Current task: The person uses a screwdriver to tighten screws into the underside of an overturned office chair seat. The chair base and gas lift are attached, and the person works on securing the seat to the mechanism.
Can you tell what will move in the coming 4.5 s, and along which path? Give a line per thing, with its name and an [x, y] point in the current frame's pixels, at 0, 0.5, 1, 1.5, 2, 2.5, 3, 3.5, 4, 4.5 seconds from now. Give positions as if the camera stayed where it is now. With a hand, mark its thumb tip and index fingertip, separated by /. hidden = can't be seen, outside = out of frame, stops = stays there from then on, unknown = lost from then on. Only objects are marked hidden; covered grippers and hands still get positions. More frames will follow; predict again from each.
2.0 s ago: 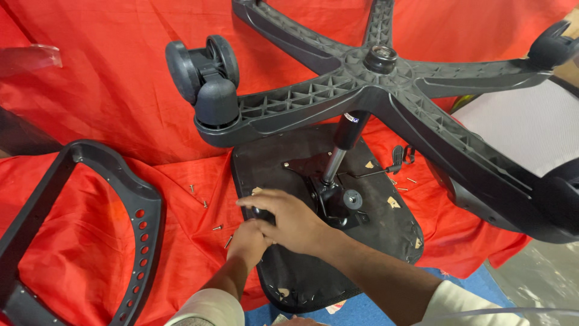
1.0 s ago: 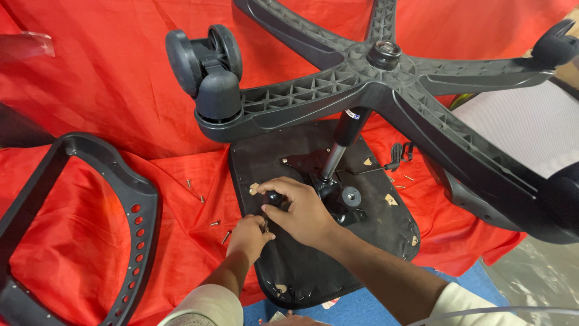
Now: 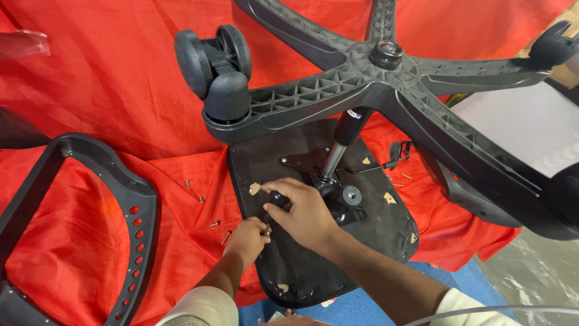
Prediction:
black-handled screwdriver: [275, 203] [273, 204] [281, 191] [281, 195] [276, 196] [279, 193] [274, 205] [272, 205] [280, 193] [277, 193]
right hand: [268, 207]/[263, 188] [260, 210]/[263, 192] [265, 195]/[272, 175] [264, 201]/[272, 184] [259, 201]/[268, 187] [263, 197]/[272, 179] [258, 211]/[266, 194] [263, 215]/[265, 196] [267, 200]/[272, 182] [264, 200]/[271, 183]

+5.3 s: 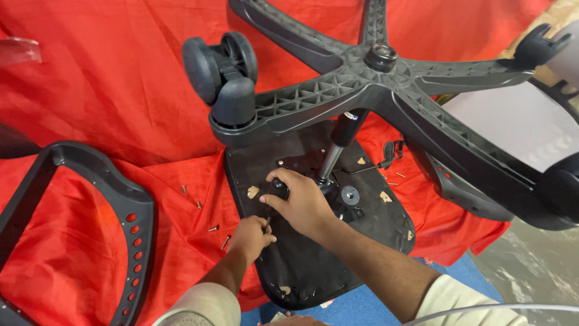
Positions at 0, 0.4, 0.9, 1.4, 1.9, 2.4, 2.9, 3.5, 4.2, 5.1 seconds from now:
black-handled screwdriver: [277, 191] [266, 189] [282, 185] [298, 189] [291, 192] [281, 194] [273, 197] [280, 202] [279, 198] [277, 195]
right hand: [262, 200]/[269, 181] [257, 195]/[250, 170] [272, 190]/[277, 173] [292, 189]/[298, 176] [285, 191]/[292, 178] [281, 196]/[270, 176] [269, 210]/[260, 187] [282, 212]/[266, 188] [270, 211]/[267, 192] [271, 202]/[262, 181]

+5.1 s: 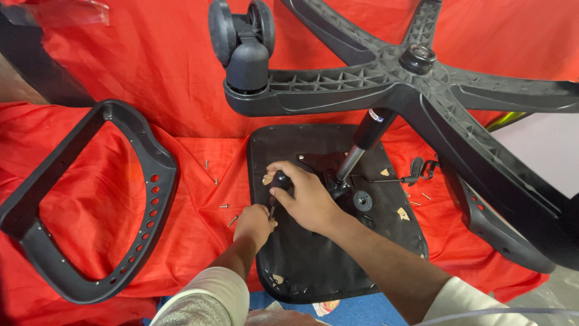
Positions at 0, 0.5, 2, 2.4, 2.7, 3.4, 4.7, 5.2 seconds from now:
black-handled screwdriver: [280, 186] [286, 186] [312, 185] [314, 183] [310, 180] [300, 167] [291, 160] [285, 157]
silver screw: [270, 219] [270, 219] [262, 215] [212, 197] [214, 198] stops
left hand: [276, 224]/[269, 221] [273, 226]/[272, 222] [275, 213]/[270, 214] [221, 199]/[221, 196] [211, 218]/[216, 210] [267, 203]/[264, 179] [270, 226]/[259, 177] [273, 227]/[261, 174]
right hand: [273, 191]/[268, 170] [277, 193]/[280, 177] [311, 172]/[316, 168] [315, 171]/[323, 166] [306, 171]/[315, 164] [286, 167]/[297, 156] [292, 161]/[300, 145] [284, 158]/[285, 148]

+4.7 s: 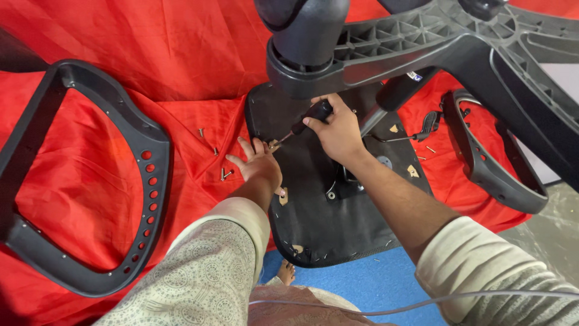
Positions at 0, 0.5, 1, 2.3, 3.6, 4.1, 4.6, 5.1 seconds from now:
black-handled screwdriver: [306, 120] [297, 117] [293, 110] [292, 118] [297, 118] [294, 120] [284, 125] [274, 131]
left hand: [280, 192]/[263, 141] [283, 192]/[265, 137] [288, 190]/[268, 135] [265, 164]/[282, 150] [266, 156]/[275, 138] [274, 147]/[272, 139] [260, 160]/[273, 144] [261, 161]/[272, 144]
right hand: [307, 121]/[315, 103] [297, 118]/[297, 107] [282, 106]/[289, 90] [283, 117]/[300, 103] [295, 118]/[291, 97] [288, 130]/[293, 117] [282, 131]/[287, 104] [264, 141]/[271, 127]

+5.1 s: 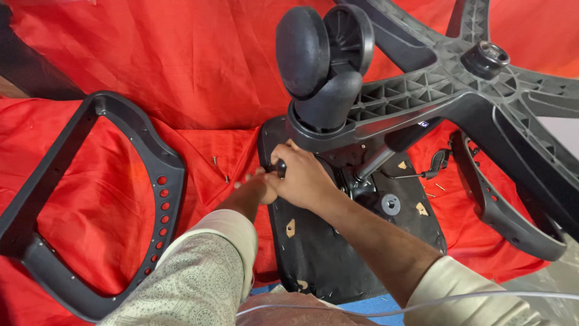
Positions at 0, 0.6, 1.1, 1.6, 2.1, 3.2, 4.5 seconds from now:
black-handled screwdriver: [280, 168] [299, 160] [299, 156] [291, 159] hidden [277, 166] [284, 163]
left hand: [268, 195]/[279, 179] [275, 193]/[281, 175] [268, 191]/[280, 170] [270, 192]/[280, 173] [271, 196]/[280, 177] [276, 196]/[274, 189] [291, 178]/[286, 174]
right hand: [271, 178]/[278, 165] [288, 163]/[294, 154] [296, 163]/[297, 149] [289, 165]/[288, 151] [289, 164]/[292, 155] [268, 171]/[274, 163] [404, 116]/[410, 108]

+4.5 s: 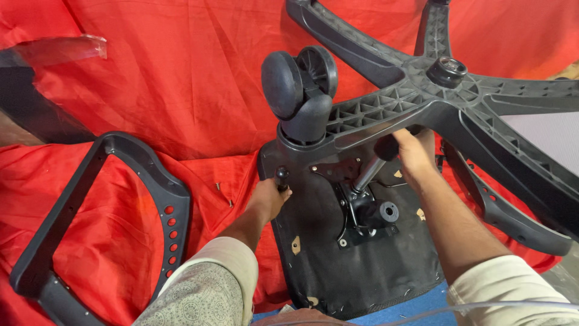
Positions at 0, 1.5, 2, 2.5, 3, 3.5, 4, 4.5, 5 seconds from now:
black-handled screwdriver: [282, 178] [292, 171] [292, 175] [293, 177] [292, 174] [286, 182] [289, 176] [290, 168] [299, 168]
black five-star chair base with casters: [441, 84] [449, 100] stops
left hand: [290, 192]/[286, 189] [293, 188]/[285, 186] [273, 204]/[281, 194] [271, 210]/[282, 198] [270, 211]/[284, 200] [285, 207]/[278, 203] [286, 207]/[279, 201] [294, 187]/[295, 184] [263, 207]/[278, 197]
right hand: [389, 122]/[394, 113] [287, 185]/[299, 165] [299, 178]/[286, 157] [292, 185]/[284, 157] [285, 185]/[281, 160] [273, 187]/[272, 171] [277, 186]/[277, 166] [290, 178]/[281, 156] [298, 169]/[299, 150]

